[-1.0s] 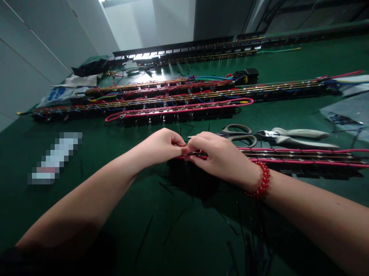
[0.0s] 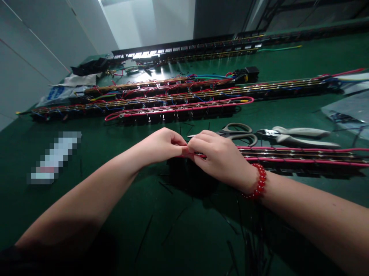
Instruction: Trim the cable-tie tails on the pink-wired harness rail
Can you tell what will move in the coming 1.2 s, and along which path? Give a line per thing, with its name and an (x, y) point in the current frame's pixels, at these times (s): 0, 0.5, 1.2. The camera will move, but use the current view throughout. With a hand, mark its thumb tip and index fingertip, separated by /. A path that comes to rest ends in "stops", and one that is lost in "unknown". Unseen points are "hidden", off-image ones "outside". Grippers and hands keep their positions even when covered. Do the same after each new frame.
left hand: (194, 153)/(187, 156) (190, 154)/(187, 153) (185, 149)/(181, 150)
right hand: (190, 150)/(192, 153) (189, 151)/(189, 147) (184, 158)/(189, 152)

